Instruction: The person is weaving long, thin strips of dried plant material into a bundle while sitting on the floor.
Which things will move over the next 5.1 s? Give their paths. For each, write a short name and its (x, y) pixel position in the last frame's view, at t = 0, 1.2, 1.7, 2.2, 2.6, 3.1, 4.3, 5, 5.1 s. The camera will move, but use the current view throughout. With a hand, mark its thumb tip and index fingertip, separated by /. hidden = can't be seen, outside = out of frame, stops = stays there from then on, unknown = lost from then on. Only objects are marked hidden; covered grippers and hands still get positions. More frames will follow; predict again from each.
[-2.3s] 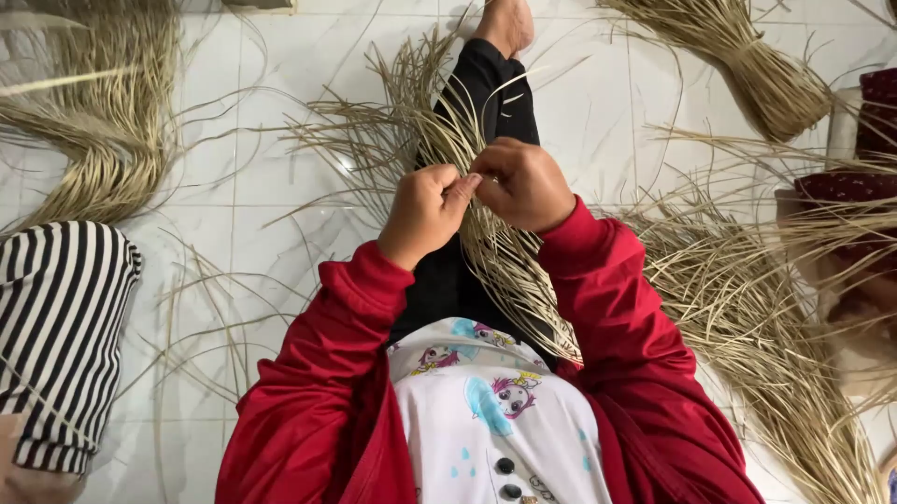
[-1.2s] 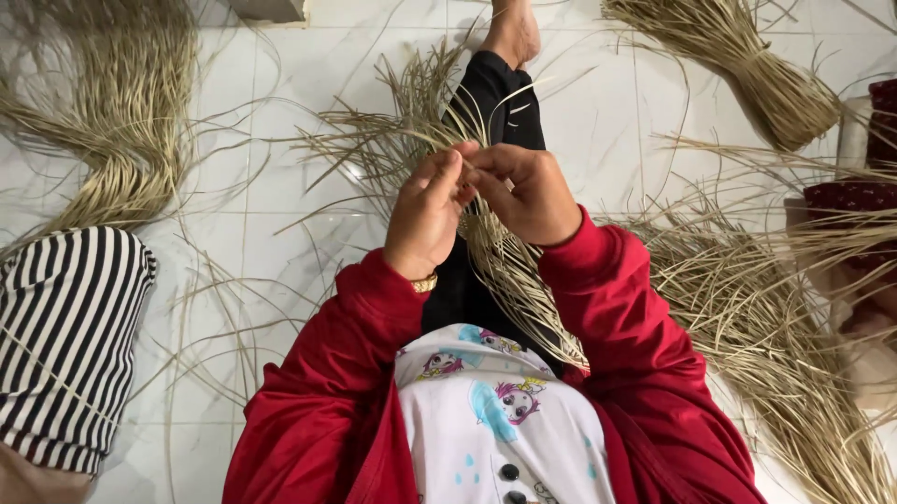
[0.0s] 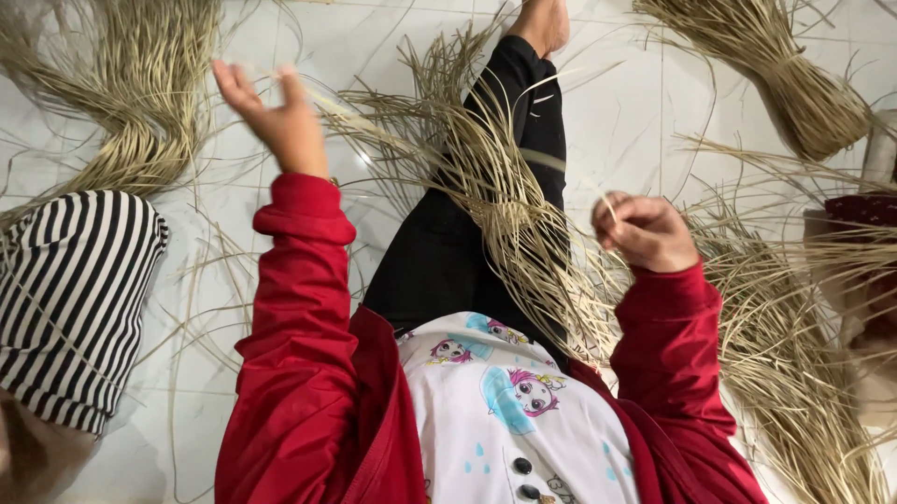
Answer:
thin dried plant strip: (462, 157) (517, 198) (491, 207) (490, 204) (496, 208) (474, 231) (487, 255) (486, 249) (486, 247)
left hand: (287, 75)/(215, 60) (477, 203)/(481, 201) (487, 212)/(487, 208) (482, 207)/(486, 208) (480, 206)/(481, 210) (482, 198)/(483, 205) (497, 220)/(498, 224) (492, 216)/(498, 215) (495, 213)/(496, 213)
right hand: (610, 234)/(611, 236) (673, 169)/(666, 164) (496, 204)/(493, 195) (490, 222)/(488, 218) (516, 225)/(521, 213) (487, 212)/(488, 203) (503, 209)/(510, 212) (509, 211)/(509, 209) (514, 217)/(520, 218)

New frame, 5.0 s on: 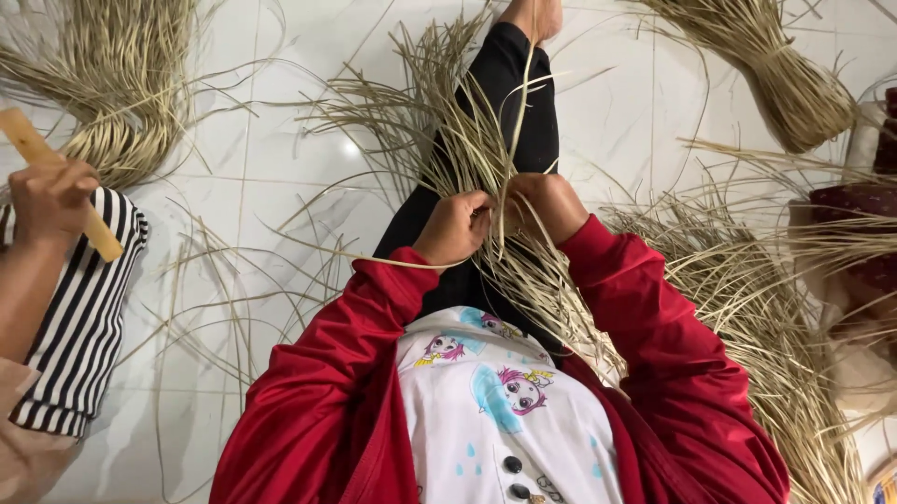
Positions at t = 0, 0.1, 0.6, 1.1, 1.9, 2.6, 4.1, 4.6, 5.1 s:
partly woven bundle of dried strips: (502, 227) (504, 225) (504, 226) (509, 228) (502, 208) (510, 217) stops
thin dried plant strip: (484, 246) (483, 245) (491, 243) (491, 253) (459, 226) hidden hidden hidden hidden
thin dried plant strip: hidden hidden hidden hidden hidden hidden (531, 188) (522, 207) (490, 128)
left hand: (490, 214)/(496, 213) (493, 211)/(494, 211) (494, 217)/(496, 212) (499, 222)/(504, 229) (498, 187)/(483, 205) (403, 86)/(420, 114) (517, 181)/(519, 200) (529, 208)/(500, 229) (277, 138)/(299, 149)
right hand: (506, 208)/(507, 206) (511, 215)/(518, 216) (515, 219)/(510, 214) (522, 216)/(516, 213) (458, 255)/(491, 205) (598, 357)/(594, 360) (544, 194)/(541, 186) (521, 204)/(517, 202) (623, 146)/(614, 150)

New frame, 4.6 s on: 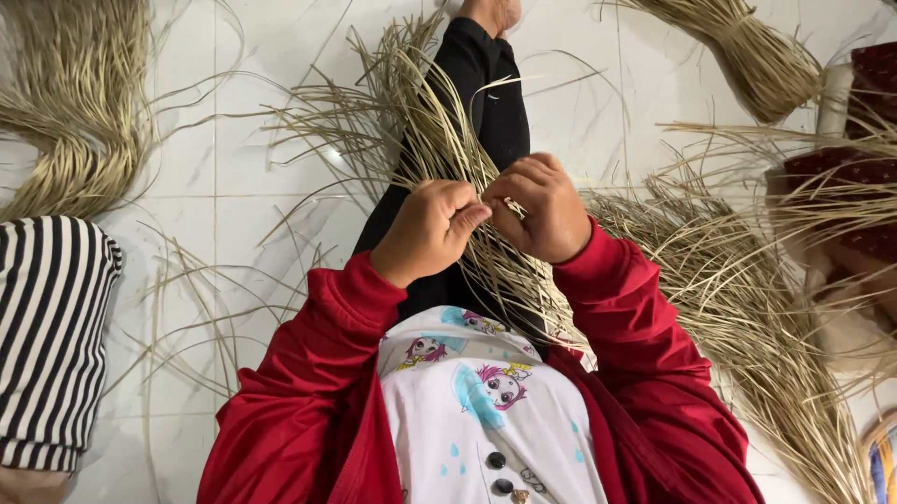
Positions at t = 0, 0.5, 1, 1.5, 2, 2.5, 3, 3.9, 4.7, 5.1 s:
thin dried plant strip: (489, 204) (452, 127) (474, 155) (473, 103) (474, 161) (475, 200) (429, 191) (527, 144) (468, 195) (466, 193)
left hand: (494, 205)/(468, 228) (223, 159)/(245, 168) (425, 159)/(431, 174) (436, 137)/(444, 131) (463, 169)/(468, 157) (448, 154)/(463, 159) (239, 120)/(231, 117) (410, 154)/(425, 152) (459, 200)/(454, 200) (459, 202)/(457, 200)
right hand: (489, 201)/(486, 199) (593, 133)/(585, 137) (538, 141)/(531, 140) (523, 122)/(515, 96) (493, 169)/(482, 168) (494, 218)/(483, 221) (597, 254)/(586, 264) (864, 90)/(848, 59) (481, 192)/(489, 198) (479, 196)/(479, 192)

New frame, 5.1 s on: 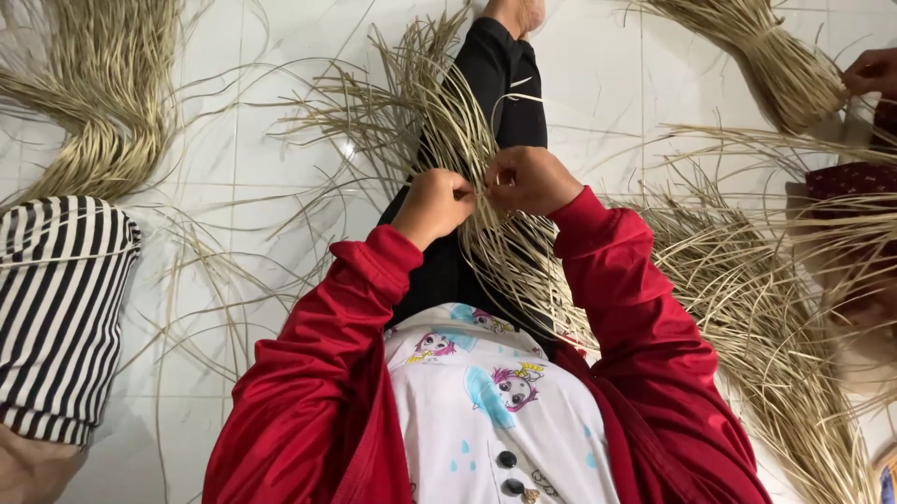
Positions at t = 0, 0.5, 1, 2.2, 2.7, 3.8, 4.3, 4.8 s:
thin dried plant strip: (481, 190) (478, 197) (482, 199) (493, 206) (491, 211) hidden hidden hidden
left hand: (473, 200)/(471, 197) (474, 201)/(478, 201) (468, 200)/(473, 204) (487, 209)/(485, 211) (488, 211)/(485, 212) (378, 116)/(384, 137) (395, 186)/(417, 226) (437, 199)/(432, 224)
right hand: (494, 194)/(494, 190) (492, 204)/(486, 209) (494, 206)/(487, 198) (498, 197)/(490, 183) (496, 208)/(506, 202) (641, 395)/(648, 387) (636, 209)/(644, 204) (601, 247)/(630, 216)

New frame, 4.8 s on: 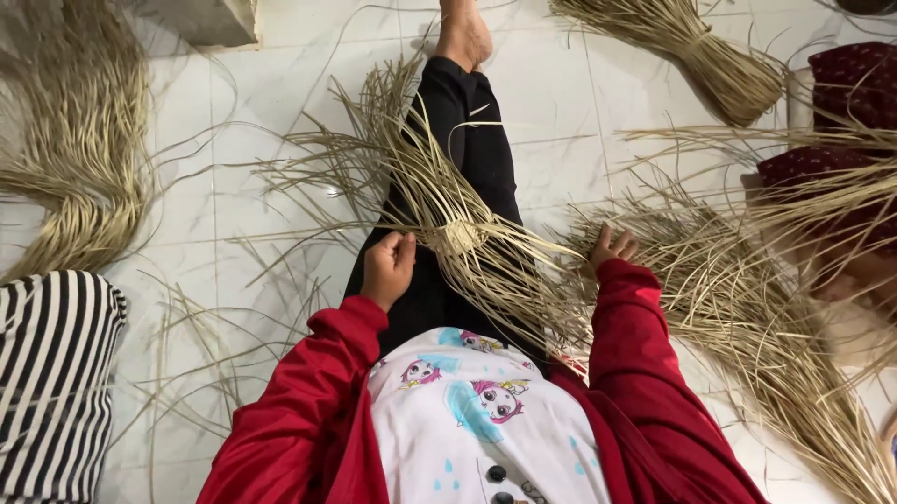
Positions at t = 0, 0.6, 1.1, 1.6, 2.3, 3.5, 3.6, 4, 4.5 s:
thin dried plant strip: hidden hidden hidden hidden hidden (624, 204) (623, 203) (582, 202) (485, 156)
left hand: (410, 235)/(409, 259) (408, 232)/(408, 256) (412, 229)/(411, 251) (411, 232)/(410, 256) (410, 232)/(409, 257) (410, 236)/(409, 260) (410, 236)/(409, 260) (409, 237)/(407, 262) (468, 188)/(467, 159)
right hand: (583, 257)/(606, 223) (582, 267)/(609, 223) (581, 262)/(583, 244) (612, 225)/(604, 221) (608, 215)/(600, 217) (630, 205)/(627, 196) (631, 203)/(624, 200) (583, 202)/(579, 198) (496, 155)/(495, 157)

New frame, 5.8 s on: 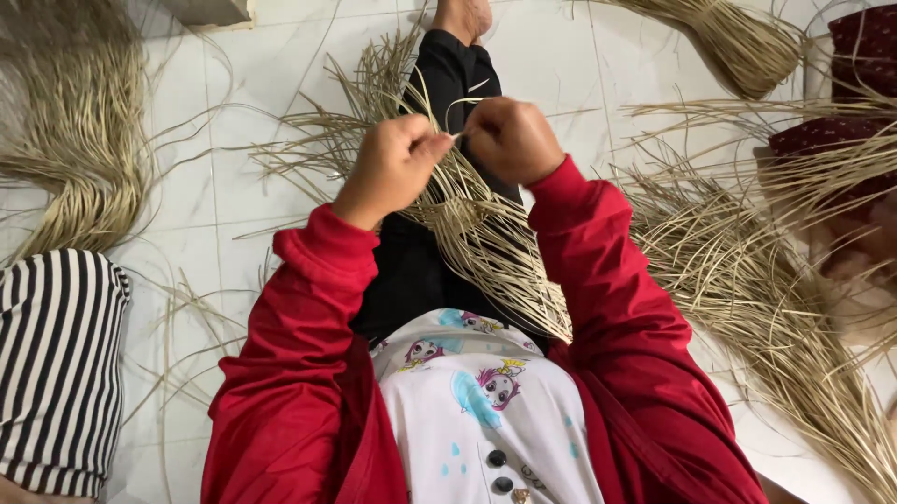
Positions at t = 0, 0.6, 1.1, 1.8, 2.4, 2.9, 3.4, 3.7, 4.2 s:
thin dried plant strip: (457, 136) (426, 91) (440, 132) (417, 177) (527, 114) (410, 185) (448, 198) (446, 196) (449, 203)
left hand: (452, 138)/(421, 164) (364, 82)/(366, 83) (429, 107)/(441, 106) (222, 106)/(222, 94) (310, 89)/(304, 80) (448, 194)/(433, 202) (443, 208)/(443, 202) stops
right hand: (482, 136)/(472, 135) (470, 90)/(466, 73) (445, 155)/(444, 150) (582, 238)/(583, 242) (734, 82)/(707, 93) (464, 191)/(465, 193) (460, 196)/(465, 195) (448, 189)/(450, 192) (455, 217)/(453, 213)

